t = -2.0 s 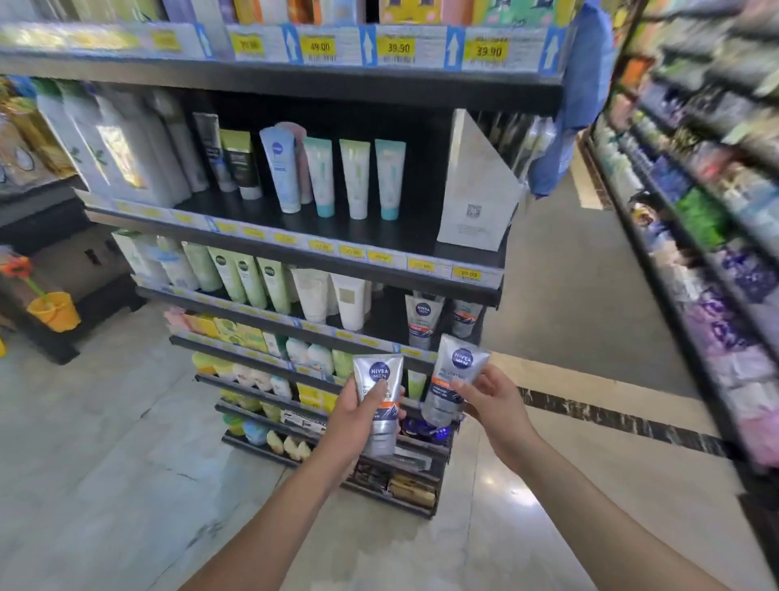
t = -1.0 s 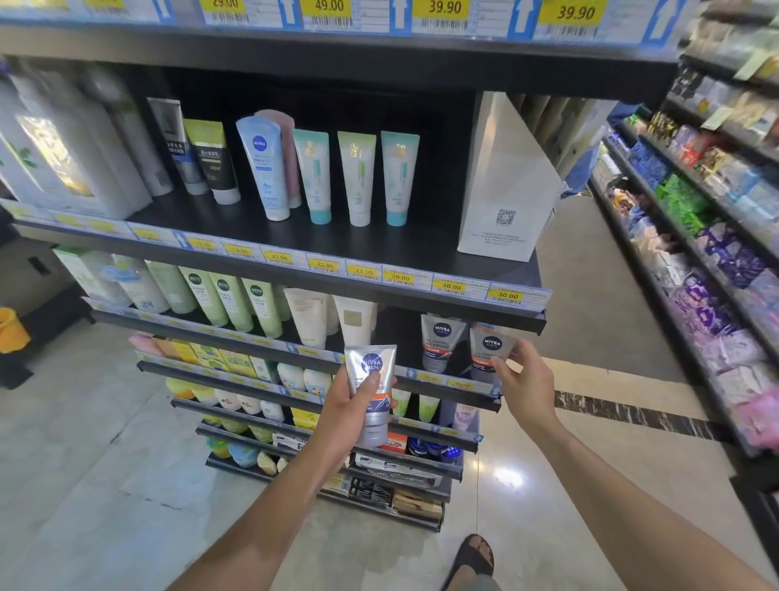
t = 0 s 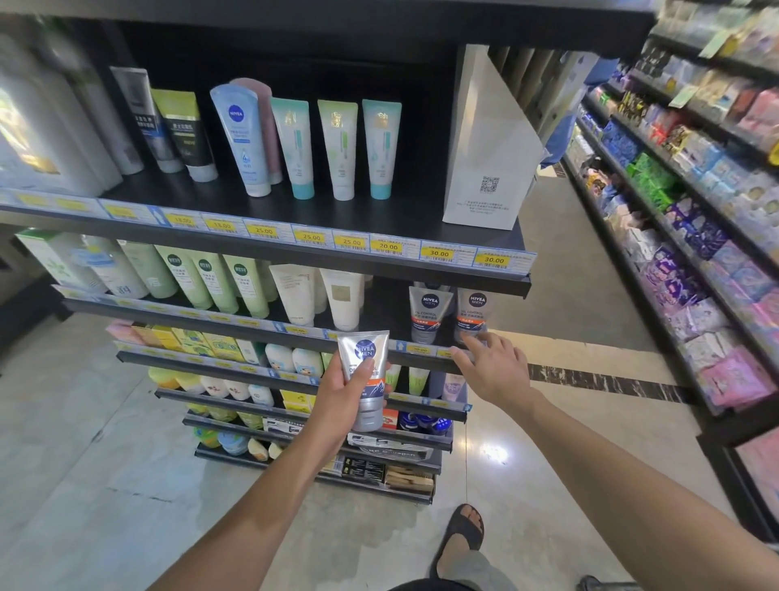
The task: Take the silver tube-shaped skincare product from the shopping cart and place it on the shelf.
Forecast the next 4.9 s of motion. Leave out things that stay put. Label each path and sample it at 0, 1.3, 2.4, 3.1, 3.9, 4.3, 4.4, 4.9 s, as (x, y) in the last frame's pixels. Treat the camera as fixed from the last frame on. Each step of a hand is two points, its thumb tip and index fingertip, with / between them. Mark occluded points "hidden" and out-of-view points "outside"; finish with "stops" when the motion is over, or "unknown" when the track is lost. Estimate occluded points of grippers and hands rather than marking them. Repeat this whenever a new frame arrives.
silver Nivea Men tube: (364, 378) (407, 368) (484, 316) (471, 316) stops
left hand: (369, 359)/(367, 349) (407, 345)/(409, 336) (410, 370)/(399, 334) (410, 374)/(398, 335) (408, 378)/(395, 336) (417, 379)/(407, 339) (436, 395)/(426, 351) outside/(663, 543)
right hand: (455, 346)/(464, 336) (451, 347)/(448, 340) (482, 320)/(485, 310) (471, 325)/(474, 314) (486, 389)/(503, 372) (528, 415)/(542, 387) (555, 425)/(569, 393) outside

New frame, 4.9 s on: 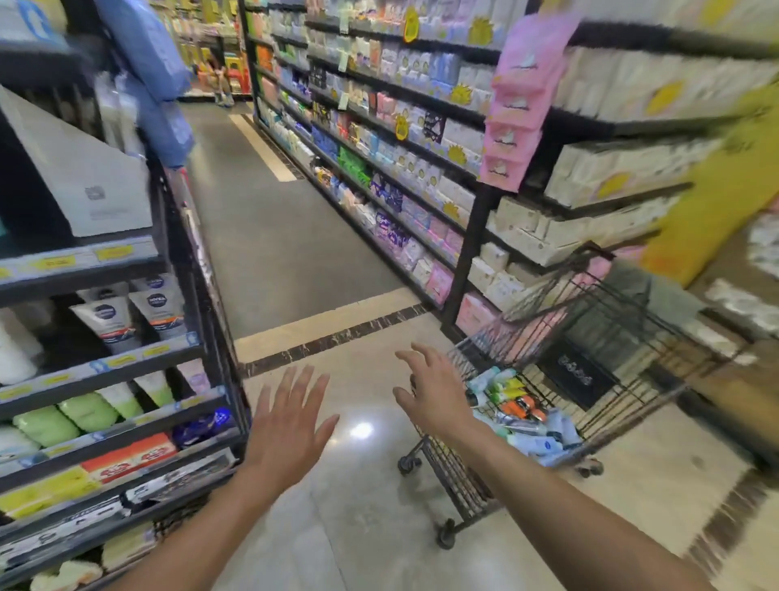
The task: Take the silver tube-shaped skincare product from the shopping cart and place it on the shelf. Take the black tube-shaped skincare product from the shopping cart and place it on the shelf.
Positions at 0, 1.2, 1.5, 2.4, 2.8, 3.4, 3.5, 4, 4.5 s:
black and green tube: hidden hidden hidden hidden hidden (478, 393) (473, 398) (468, 404) (502, 373)
black and green tube: hidden hidden hidden hidden hidden (467, 419) (466, 424) (464, 431) (487, 407)
left hand: (343, 418)/(328, 384) (726, 357)/(724, 330) (732, 318)/(726, 292) (562, 314)/(542, 301) (520, 353)/(500, 344) (477, 429)/(454, 412) (472, 432)/(451, 414) (472, 438)/(454, 425) (501, 411)/(480, 407)
right hand: (407, 391)/(410, 355) outside outside (582, 297)/(575, 279) (542, 340)/(530, 326) (495, 397)/(483, 386) (490, 404)/(475, 390) (477, 410)/(473, 402) (514, 380)/(501, 372)

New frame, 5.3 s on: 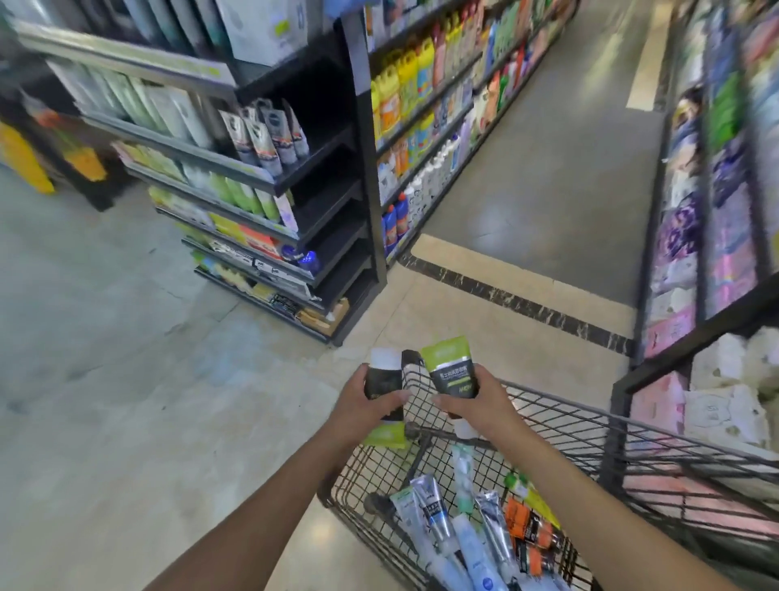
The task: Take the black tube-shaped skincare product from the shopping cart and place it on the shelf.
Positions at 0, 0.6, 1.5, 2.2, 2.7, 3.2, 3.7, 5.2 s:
black and green tube: (454, 380) outside outside outside outside outside outside outside
black and green tube: (385, 397) (31, 427) outside outside outside outside outside outside
left hand: (409, 395)/(393, 378) (2, 407)/(21, 397) outside outside outside outside outside outside
right hand: (430, 400)/(446, 377) (118, 350)/(123, 345) outside outside outside outside outside outside

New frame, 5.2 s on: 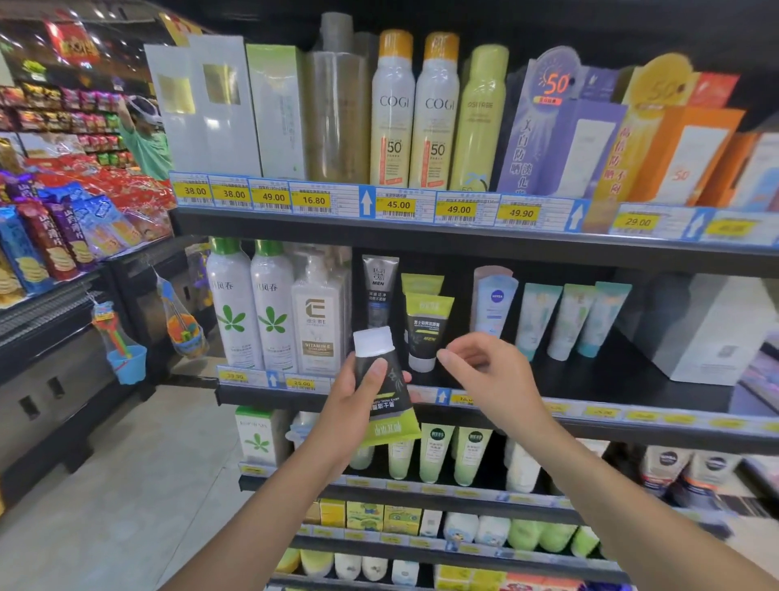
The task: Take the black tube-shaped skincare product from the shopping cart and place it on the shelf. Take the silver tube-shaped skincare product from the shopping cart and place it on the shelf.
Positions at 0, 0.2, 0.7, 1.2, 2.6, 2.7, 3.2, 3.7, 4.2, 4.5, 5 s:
black and green tube: (383, 386) (403, 368) (446, 333) (431, 336) (420, 347) (420, 347) (420, 347) hidden hidden hidden hidden
left hand: (384, 358)/(386, 352) (403, 344)/(399, 336) (378, 390)/(379, 365) (375, 418)/(366, 377) (408, 434)/(393, 388) (441, 455)/(428, 403) outside unknown
right hand: (444, 354)/(449, 351) (408, 400)/(417, 392) (462, 333)/(462, 332) (434, 326)/(435, 313) (496, 392)/(506, 349) (529, 418)/(540, 369) outside unknown

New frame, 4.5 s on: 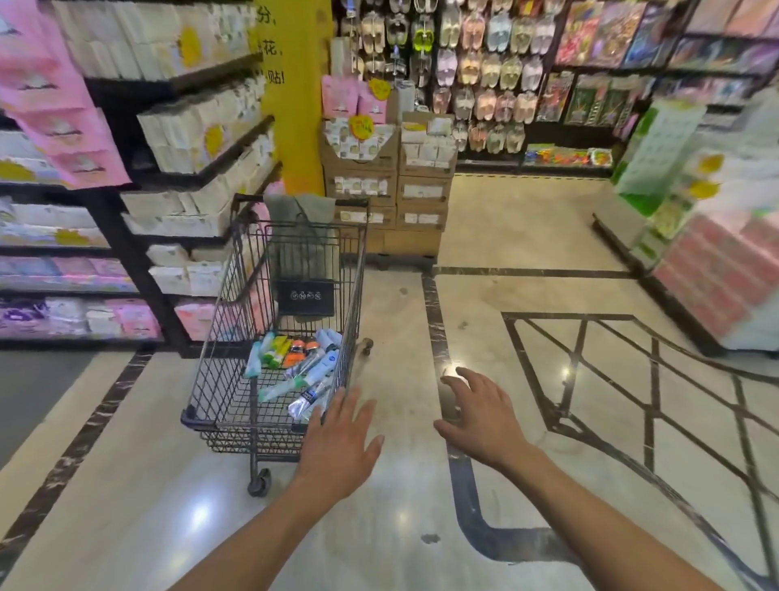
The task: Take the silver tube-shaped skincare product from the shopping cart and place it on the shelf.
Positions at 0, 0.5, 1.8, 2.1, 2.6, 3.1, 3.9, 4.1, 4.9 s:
silver tube with blue band: hidden (307, 362) (307, 362) (307, 362) (303, 364) (304, 367) (292, 355) (284, 337) (209, 340)
silver tube with blue band: (310, 397) (310, 397) (310, 397) (310, 397) (315, 395) (300, 396) (279, 386) (273, 372) (236, 386)
left hand: (376, 440)/(363, 415) (377, 346)/(364, 332) (294, 347)/(281, 337) (318, 387)/(302, 385) (316, 399)/(310, 394) (305, 393)/(291, 392) (285, 368)/(276, 378) (276, 352)/(266, 360) (222, 353)/(220, 366)
right hand: (434, 416)/(443, 373) (419, 322)/(417, 297) (310, 304)/(302, 307) (309, 323)/(297, 325) (311, 339)/(305, 341) (313, 346)/(305, 349) (298, 341)/(287, 340) (278, 323)/(269, 323) (212, 317)/(209, 325)

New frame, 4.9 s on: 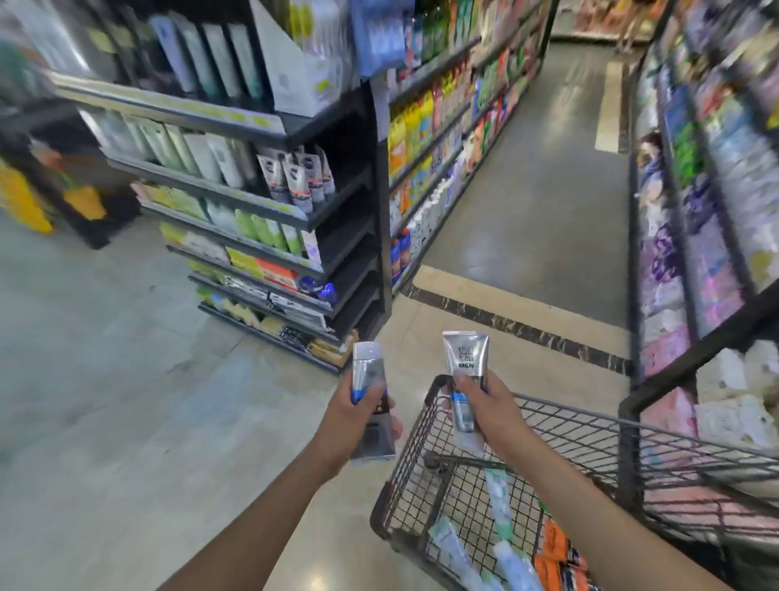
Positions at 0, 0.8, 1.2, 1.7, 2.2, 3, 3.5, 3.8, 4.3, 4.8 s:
silver tube with blue band: (466, 383) (81, 310) outside outside outside (2, 71) (18, 33) (30, 30) (79, 43) (93, 44)
silver tube with blue band: (370, 402) outside outside outside outside outside (27, 80) (34, 79) (43, 81) (45, 84)
left hand: (383, 381)/(377, 380) outside outside outside outside outside (18, 60)/(47, 65) (28, 59)/(49, 63) (41, 65)/(50, 63) (43, 69)/(53, 67)
right hand: (457, 375)/(454, 374) (24, 299)/(32, 294) outside outside outside outside outside/(7, 14) (15, 18)/(21, 5) (62, 19)/(75, 18) (82, 29)/(89, 13)

